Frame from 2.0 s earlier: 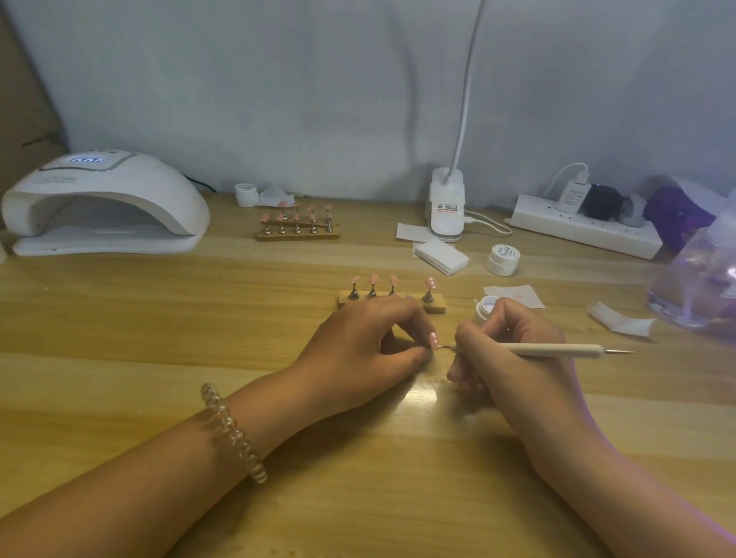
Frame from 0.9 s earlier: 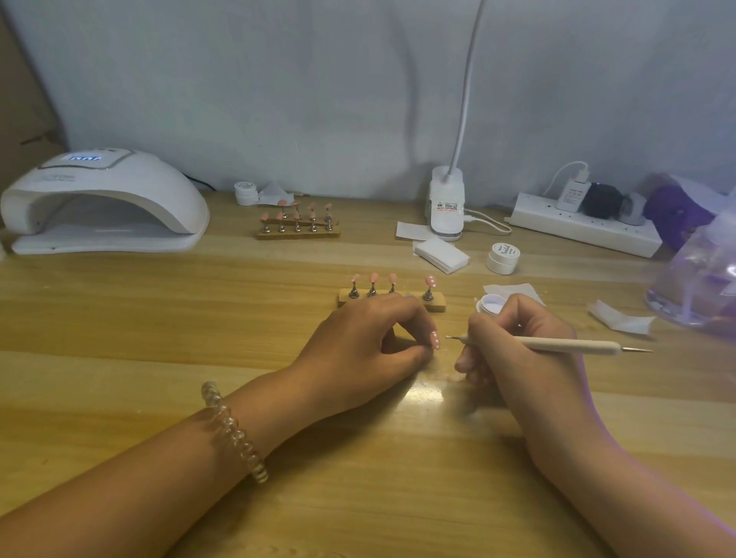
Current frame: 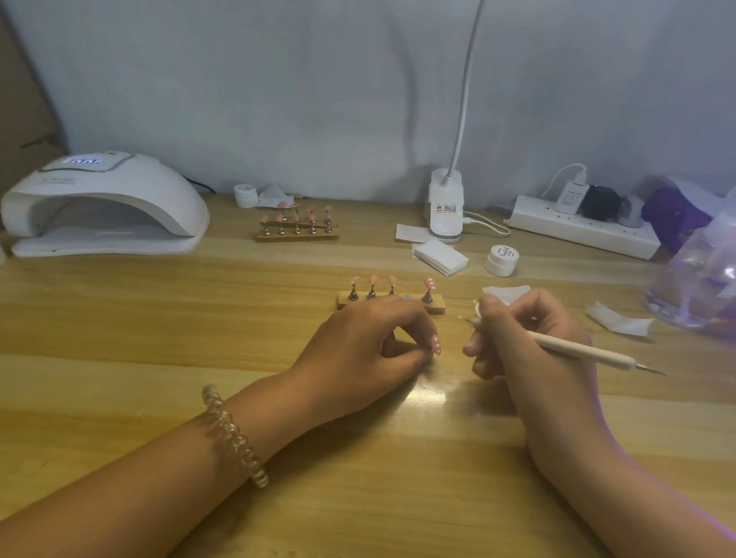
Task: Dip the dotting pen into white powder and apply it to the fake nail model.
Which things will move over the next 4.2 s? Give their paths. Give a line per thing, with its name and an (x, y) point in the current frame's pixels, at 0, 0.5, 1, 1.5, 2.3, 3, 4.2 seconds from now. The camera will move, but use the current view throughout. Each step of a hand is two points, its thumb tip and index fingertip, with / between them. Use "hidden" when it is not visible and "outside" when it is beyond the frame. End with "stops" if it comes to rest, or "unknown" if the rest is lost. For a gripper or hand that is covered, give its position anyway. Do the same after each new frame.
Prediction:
cream dotting pen: (561, 345) (495, 352) (506, 351) (502, 354) (533, 351) (492, 357) (456, 397)
wooden nail display holder: (392, 301) (392, 301) (392, 301) (392, 301) (412, 326) (417, 337) (395, 310)
pink fake nail on metal peg: (436, 344) (433, 311) (442, 308) (450, 321) (482, 293) (448, 325) (407, 282)
pink fake nail on metal peg: (392, 285) (392, 285) (392, 285) (400, 298) (414, 319) (422, 327) (420, 352)
pink fake nail on metal peg: (371, 286) (371, 286) (371, 286) (379, 296) (394, 314) (401, 323) (369, 281)
left hand: (428, 355)/(436, 350) (427, 329)/(432, 322) (425, 324)/(437, 318) (424, 319)/(429, 312) (393, 329)/(395, 314) (396, 341)/(402, 323) (383, 311)/(383, 294)
right hand: (484, 290)/(493, 323) (445, 330)/(441, 327) (440, 328)/(437, 325) (434, 333)/(443, 337) (463, 310)/(475, 306) (443, 340)/(447, 334) (418, 363)/(420, 337)

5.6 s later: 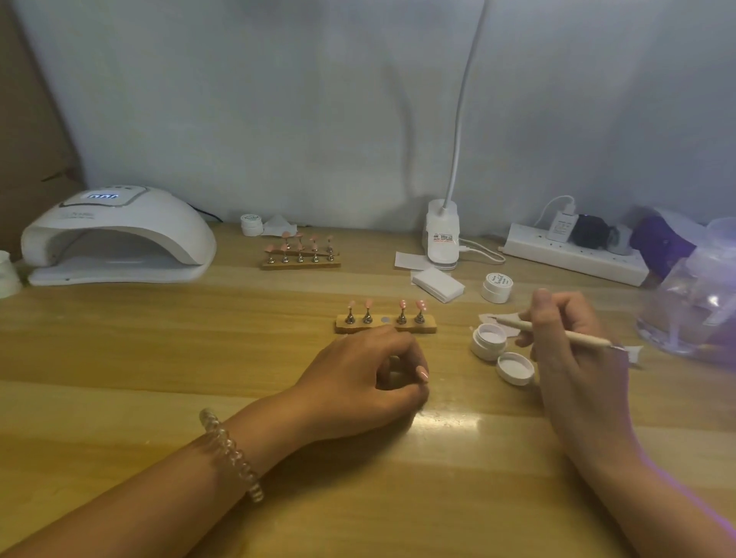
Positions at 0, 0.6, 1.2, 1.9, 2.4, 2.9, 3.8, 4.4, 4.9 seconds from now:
cream dotting pen: (557, 333) (549, 334) (580, 338) (533, 375) (529, 376) (529, 374) (527, 374) (569, 313) (550, 315)
left hand: (427, 391)/(425, 381) (419, 370)/(424, 372) (426, 369)/(438, 365) (430, 388)/(434, 378) stops
right hand: (546, 294)/(525, 319) (537, 292)/(520, 330) (546, 282)/(529, 298) (461, 356)/(478, 366) (456, 360)/(477, 370) (460, 363)/(477, 369) (457, 364)/(476, 373) (533, 291)/(513, 322) (514, 301)/(511, 328)

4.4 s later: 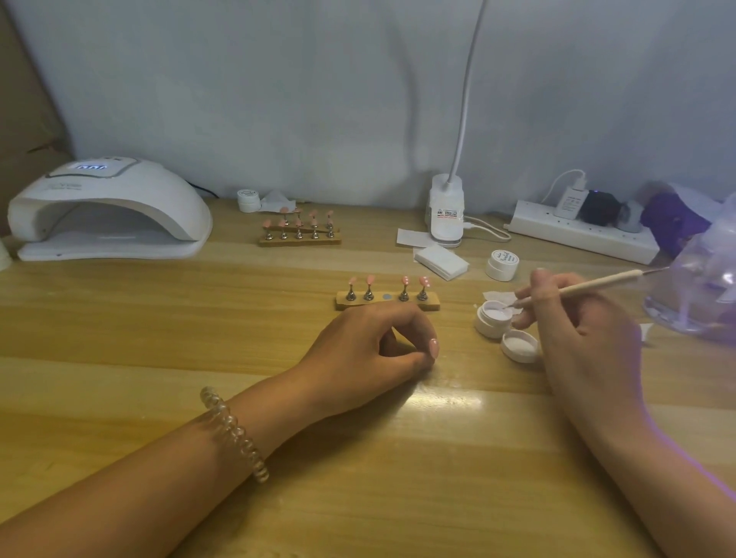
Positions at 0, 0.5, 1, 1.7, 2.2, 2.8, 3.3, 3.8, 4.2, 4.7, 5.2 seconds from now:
cream dotting pen: (581, 288) (560, 290) (556, 349) (533, 356) (531, 355) (536, 354) (550, 354) (533, 356) stops
right hand: (543, 265)/(520, 298) (523, 276)/(518, 304) (475, 300)/(490, 314) (457, 336)/(473, 348) (456, 336)/(471, 348) (461, 333)/(479, 348) (470, 330)/(490, 347) (456, 345)/(476, 354) (456, 345)/(480, 355) stops

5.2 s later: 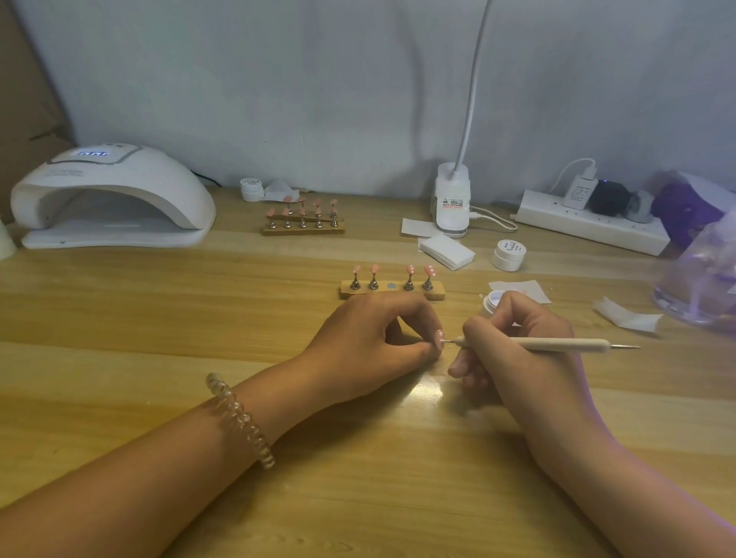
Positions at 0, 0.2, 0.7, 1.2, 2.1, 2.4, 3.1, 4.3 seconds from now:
cream dotting pen: (541, 344) (540, 344) (612, 317) (574, 286) (539, 345) (540, 344) (540, 344) (571, 285)
right hand: (465, 332)/(489, 345) (465, 330)/(486, 342) (546, 251)/(545, 273) (531, 267)/(532, 297) (465, 329)/(486, 340) (465, 331)/(485, 340) (466, 333)/(482, 342) (527, 267)/(508, 292)

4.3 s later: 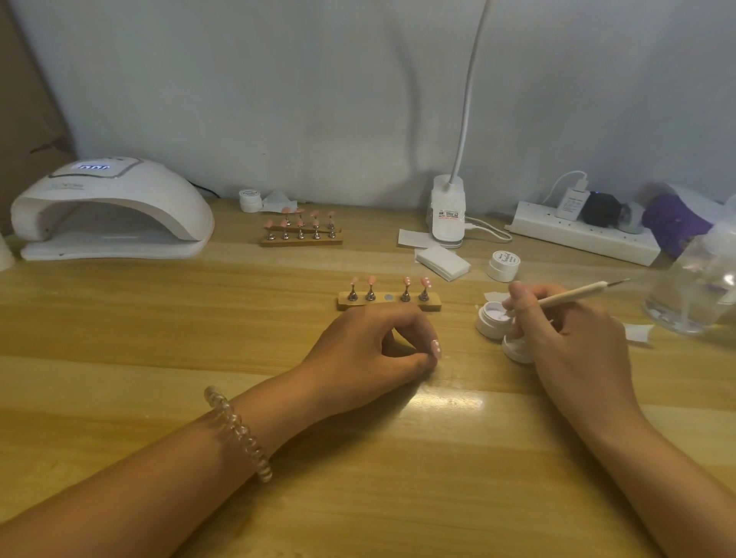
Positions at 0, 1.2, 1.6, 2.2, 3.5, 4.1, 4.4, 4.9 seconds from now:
cream dotting pen: (563, 297) (533, 357) (534, 356) (533, 356) (579, 349) (574, 337) (565, 337) (560, 339)
pink fake nail on metal peg: (436, 350) (433, 350) (433, 351) (433, 351) (434, 351) (383, 265) (382, 269) (388, 285)
left hand: (434, 362)/(438, 355) (434, 362)/(439, 356) (434, 362)/(439, 356) (435, 363)/(439, 355) (432, 361)/(436, 355) (387, 270)/(385, 267) (387, 273)/(383, 270) (391, 290)/(392, 284)
right hand: (521, 279)/(503, 304) (458, 348)/(479, 357) (462, 348)/(483, 356) (458, 346)/(479, 356) (500, 314)/(520, 331) (506, 305)/(520, 322) (502, 306)/(516, 324) (494, 308)/(506, 329)

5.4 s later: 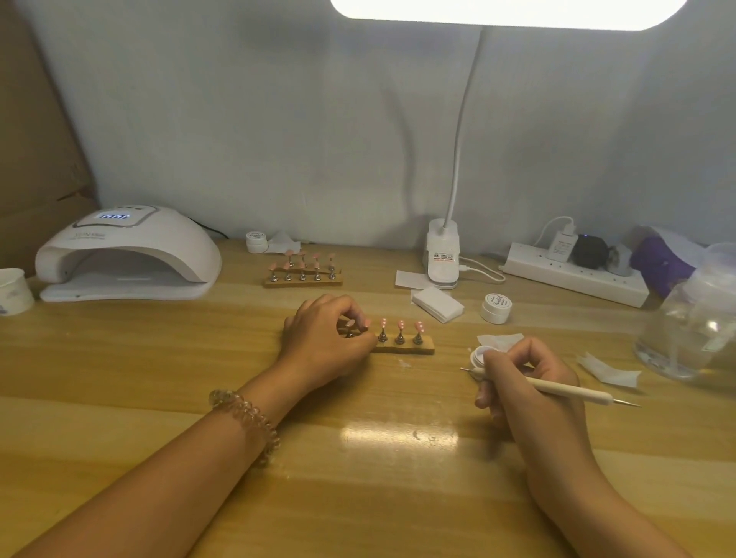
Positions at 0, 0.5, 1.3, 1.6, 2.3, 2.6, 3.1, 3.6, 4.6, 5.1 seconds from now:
cream dotting pen: (550, 388) (550, 385) (563, 349) (559, 350) (557, 350) (559, 350) (558, 385) (537, 391) (534, 390) (575, 383)
pink fake nail on metal peg: (366, 327) (370, 327) (446, 387) (452, 391) (449, 386) stops
left hand: (373, 331)/(366, 328) (374, 330)/(371, 326) (448, 399)/(449, 393) (453, 402)/(454, 398) (449, 398)/(451, 395) (445, 396)/(451, 394) stops
right hand: (486, 351)/(501, 375) (488, 331)/(487, 365) (527, 321)/(522, 345) (510, 325)/(517, 352) (508, 327)/(515, 352) (515, 323)/(519, 347) (495, 332)/(511, 352) (475, 362)/(489, 380) (471, 367)/(488, 382) (507, 321)/(504, 350)

